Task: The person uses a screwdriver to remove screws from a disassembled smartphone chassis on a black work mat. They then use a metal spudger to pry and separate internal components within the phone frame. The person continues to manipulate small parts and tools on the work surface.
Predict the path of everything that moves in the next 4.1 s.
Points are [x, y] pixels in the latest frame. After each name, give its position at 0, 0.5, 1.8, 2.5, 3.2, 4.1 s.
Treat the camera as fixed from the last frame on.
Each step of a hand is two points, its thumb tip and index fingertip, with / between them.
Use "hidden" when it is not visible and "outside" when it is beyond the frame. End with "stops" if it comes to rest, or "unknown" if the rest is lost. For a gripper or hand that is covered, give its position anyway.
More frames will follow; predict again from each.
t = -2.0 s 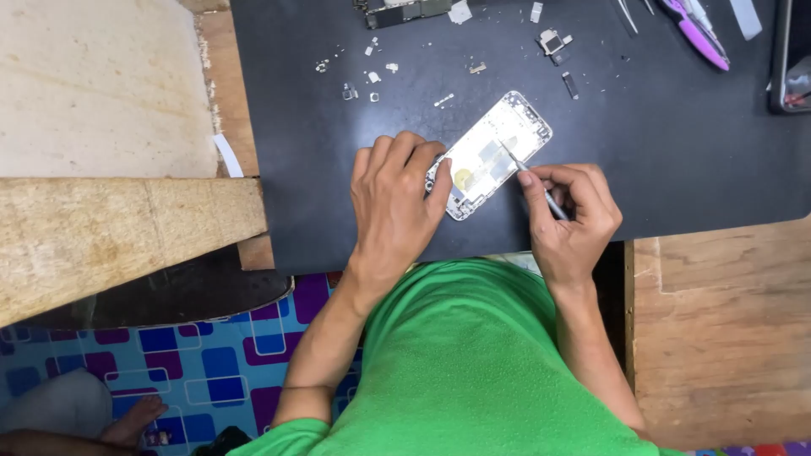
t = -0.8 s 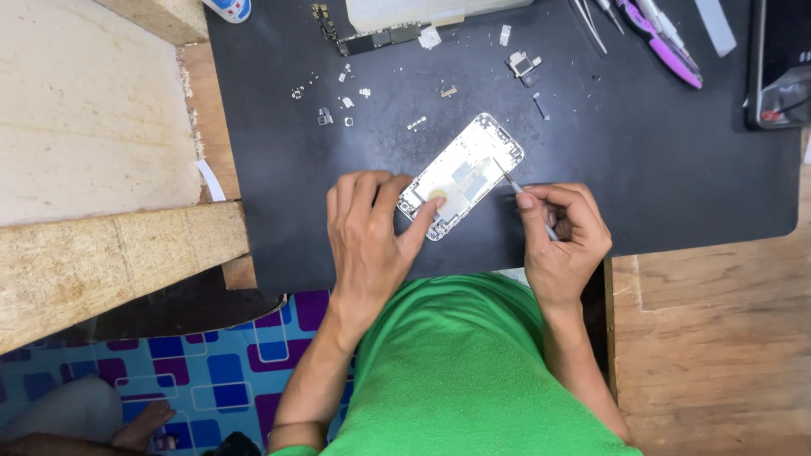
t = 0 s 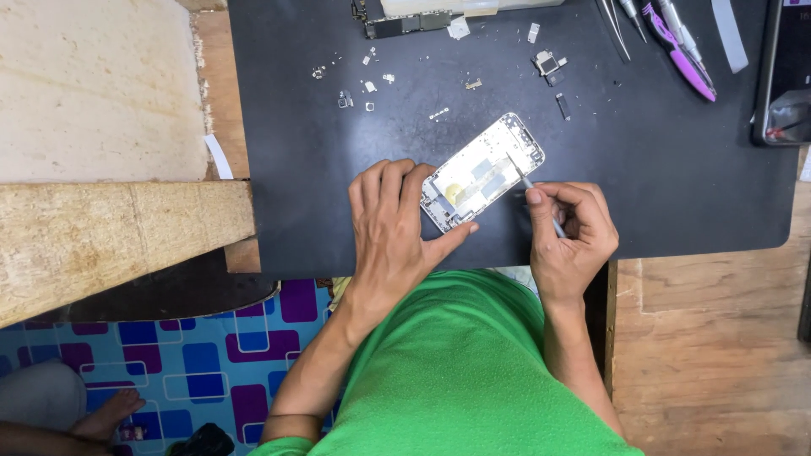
silver smartphone chassis: [482, 172] [484, 176] [460, 172] [455, 171] [449, 181] [436, 196]
silver precision screwdriver: [537, 198] [539, 199] [440, 190] [432, 183] [534, 183] [496, 155]
left hand: [474, 223]/[433, 172] [461, 221]/[436, 165] [430, 212]/[400, 166] [427, 211]/[400, 163] [403, 188]/[401, 161] [444, 182]/[422, 143]
right hand: [533, 184]/[539, 188] [538, 184]/[542, 188] [430, 190]/[421, 182] [426, 182]/[409, 174] [510, 184]/[509, 184] [482, 159]/[469, 145]

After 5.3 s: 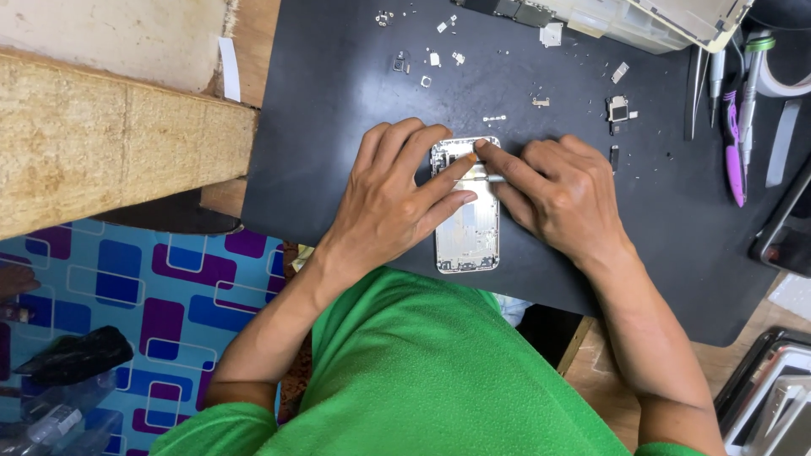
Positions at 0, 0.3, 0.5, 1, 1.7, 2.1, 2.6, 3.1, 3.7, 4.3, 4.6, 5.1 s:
silver precision screwdriver: [499, 179] [500, 179] [509, 177] [498, 177] [493, 176] [530, 171] [539, 176] [508, 188] [498, 183] [508, 186] [505, 186] [499, 184]
left hand: [476, 190]/[469, 154] [480, 191]/[468, 151] [481, 193]/[470, 153] [479, 192]/[469, 153] [477, 190]/[469, 156] [478, 194]/[470, 152] [487, 195]/[476, 147] [485, 194]/[479, 140] [480, 189]/[470, 136] [485, 190]/[474, 143] stops
right hand: [490, 170]/[483, 144] [489, 169]/[483, 147] [493, 168]/[493, 146] [491, 167]/[484, 145] [484, 168]/[482, 146] [512, 161]/[506, 141] [523, 159]/[515, 149] [494, 168]/[493, 158] [488, 165]/[486, 148] [496, 164]/[494, 145] [496, 166]/[494, 153] [489, 162]/[487, 151]

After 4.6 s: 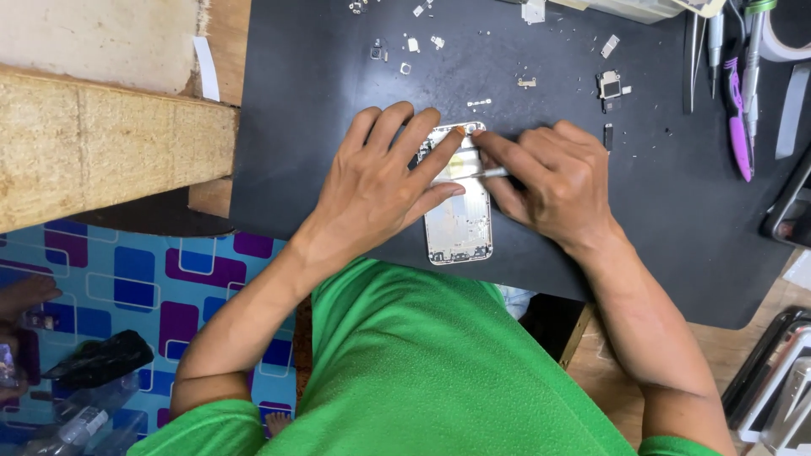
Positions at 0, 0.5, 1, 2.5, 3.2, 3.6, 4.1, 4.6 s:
silver precision screwdriver: [492, 172] [485, 171] [480, 170] [473, 185] [487, 189] [513, 175] [489, 178] [494, 172]
left hand: [468, 184]/[460, 128] [463, 186]/[454, 130] [457, 179]/[443, 124] [430, 144]/[431, 136] [431, 146]/[434, 143] [452, 157]/[446, 139] stops
right hand: [481, 152]/[479, 139] [474, 148]/[471, 136] [468, 151]/[459, 131] [460, 168]/[455, 150] [472, 164]/[468, 158] [499, 146]/[487, 146] [478, 154]/[468, 137] [488, 141]/[474, 132]

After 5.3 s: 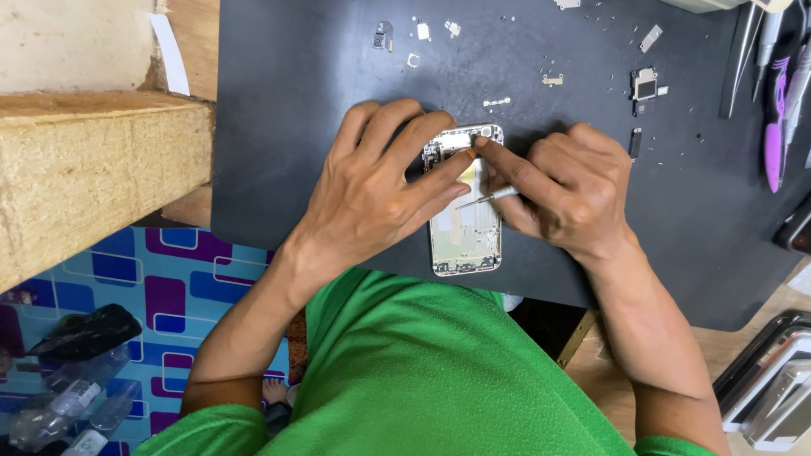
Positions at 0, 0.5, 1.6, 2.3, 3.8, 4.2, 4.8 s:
silver precision screwdriver: [502, 193] [493, 195] [493, 185] [491, 187] [552, 172] [549, 171] [497, 184]
left hand: [471, 174]/[466, 153] [471, 170]/[461, 149] [478, 183]/[468, 151] [481, 197]/[466, 154] [470, 126]/[468, 128] [469, 123]/[468, 131] [463, 125]/[467, 135]
right hand: [496, 165]/[481, 141] [484, 178]/[481, 139] [480, 158]/[486, 136] [475, 174]/[479, 136] [539, 143]/[523, 134] [537, 142]/[522, 134] [486, 165]/[491, 145]

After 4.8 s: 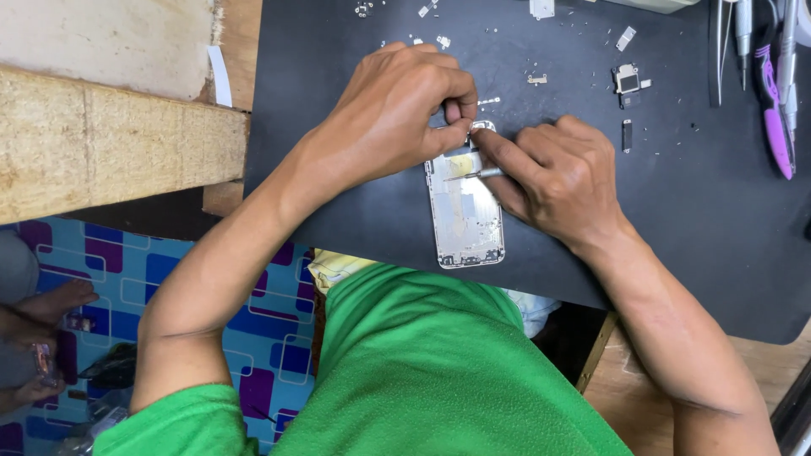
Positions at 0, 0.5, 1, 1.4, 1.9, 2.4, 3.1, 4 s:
silver smartphone chassis: [464, 195] [462, 194] [463, 194] [466, 196] [458, 201] [467, 200] [468, 180] [468, 179]
silver precision screwdriver: [490, 172] [514, 171] [538, 163] [579, 169] [526, 199] [501, 227] [528, 170] [510, 94]
left hand: [454, 119]/[458, 126] [450, 118]/[442, 126] [460, 122]/[459, 114] [445, 170]/[438, 119] [430, 184]/[432, 130] [427, 186]/[434, 145] [438, 222]/[413, 138] [440, 207]/[422, 137]
right hand: [479, 155]/[482, 137] [512, 145]/[492, 132] [522, 133]/[510, 126] [560, 129]/[548, 121] [485, 223]/[530, 212] [446, 254]/[509, 236] [497, 231]/[538, 203] [502, 106]/[501, 96]

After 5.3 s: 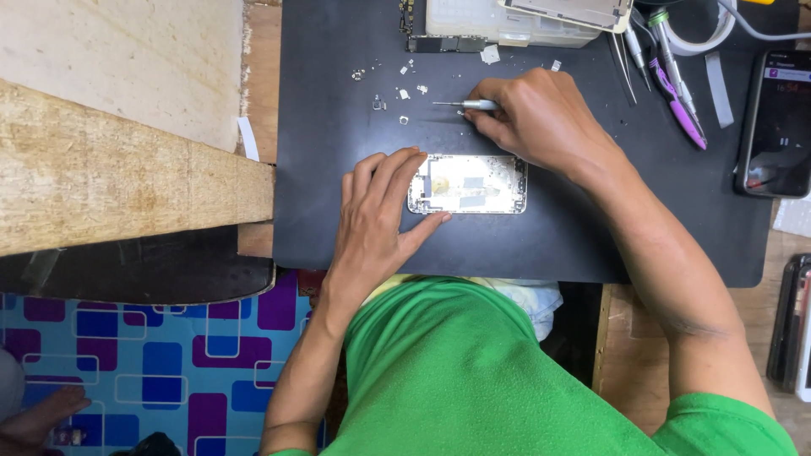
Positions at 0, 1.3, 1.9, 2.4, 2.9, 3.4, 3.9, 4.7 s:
silver smartphone chassis: [468, 184] [483, 189] [475, 184] [476, 184] [480, 184] [477, 189] [453, 205] [451, 204]
silver precision screwdriver: [478, 104] [548, 146] [519, 158] [515, 159] [543, 159] [563, 172] [531, 159] [519, 157]
small thin metal strip bracket: [464, 114] [496, 157] hidden hidden hidden hidden hidden hidden
left hand: [448, 211]/[424, 157] [488, 152]/[496, 152] [464, 155]/[475, 140] [476, 159]/[486, 144] [477, 156]/[488, 146] [472, 162]/[481, 152] [438, 181]/[438, 174] [440, 176]/[448, 170]
right hand: [475, 114]/[478, 107] [509, 162]/[506, 152] [504, 167]/[506, 163] [497, 167]/[504, 161] [525, 163]/[521, 154] [540, 181]/[543, 159] [529, 161]/[521, 150] [518, 158]/[511, 150]

